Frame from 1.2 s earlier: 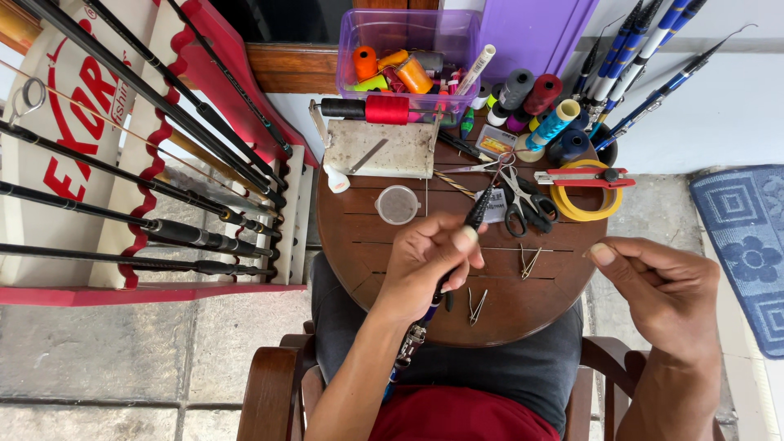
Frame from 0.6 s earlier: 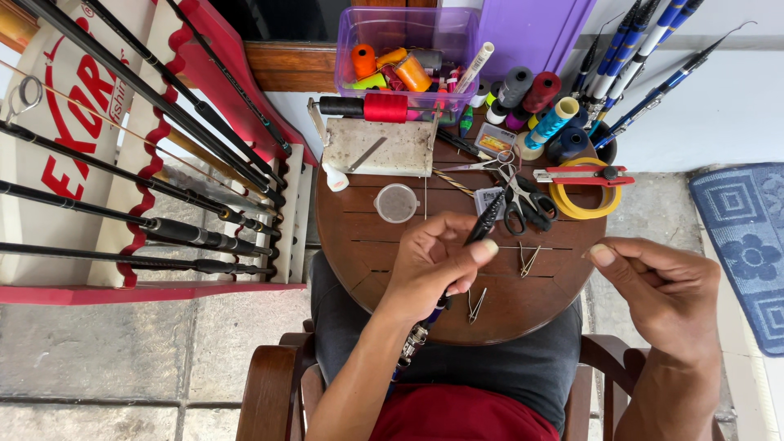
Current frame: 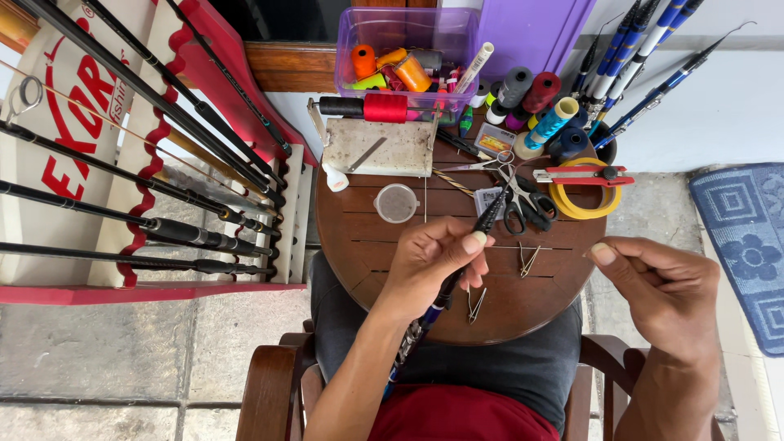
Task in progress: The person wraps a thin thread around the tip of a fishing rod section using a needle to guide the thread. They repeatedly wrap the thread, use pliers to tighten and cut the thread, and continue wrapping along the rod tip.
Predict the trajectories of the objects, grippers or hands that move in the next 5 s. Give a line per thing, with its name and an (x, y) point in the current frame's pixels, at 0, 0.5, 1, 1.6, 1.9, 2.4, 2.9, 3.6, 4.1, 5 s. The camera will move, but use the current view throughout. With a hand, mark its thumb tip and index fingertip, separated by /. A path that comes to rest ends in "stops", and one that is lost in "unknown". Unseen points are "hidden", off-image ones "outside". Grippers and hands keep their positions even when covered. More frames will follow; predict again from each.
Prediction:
black and blue telescopic fishing rod: (446, 289) (448, 292) (447, 298) (453, 294) (459, 292) (474, 281) (479, 281) (448, 286) (444, 287) (440, 291)
thin wrapping thread: (582, 255) (576, 257) (569, 255) (548, 250) (544, 248) (551, 226) (547, 240) (542, 260) (556, 254) (566, 251)
left hand: (481, 242)/(482, 243) (488, 251)/(474, 243) (488, 250)/(493, 236) (493, 254)/(485, 246) (493, 255)/(497, 228) (507, 273)/(504, 235) (515, 264)/(510, 237) (480, 256)/(476, 215) (473, 250)/(483, 241) (475, 253)/(469, 241)
right hand: (597, 255)/(597, 245) (591, 257)/(590, 247) (583, 256)/(584, 244) (563, 254)/(562, 241) (557, 252)/(555, 247) (565, 223)/(550, 235) (529, 264)/(524, 266) (560, 265)/(556, 260) (573, 258)/(571, 252) (585, 253)/(583, 250)

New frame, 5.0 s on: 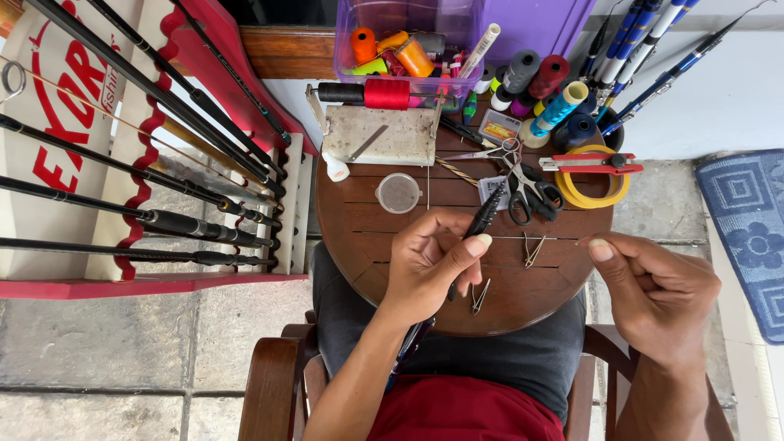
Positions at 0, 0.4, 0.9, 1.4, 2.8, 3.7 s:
thin wrapping thread: (576, 243) (577, 243) (580, 243) (579, 245) (575, 245) (592, 245)
left hand: (482, 245)/(475, 233) (483, 246)/(484, 225) (478, 241)/(477, 226) (474, 227)/(503, 230) (485, 232)/(497, 228) (482, 229)/(497, 221)
right hand: (596, 245)/(594, 241) (597, 245)/(596, 241) (600, 246)/(598, 241) (599, 247)/(597, 246) (586, 256)/(593, 243) (602, 254)/(611, 242)

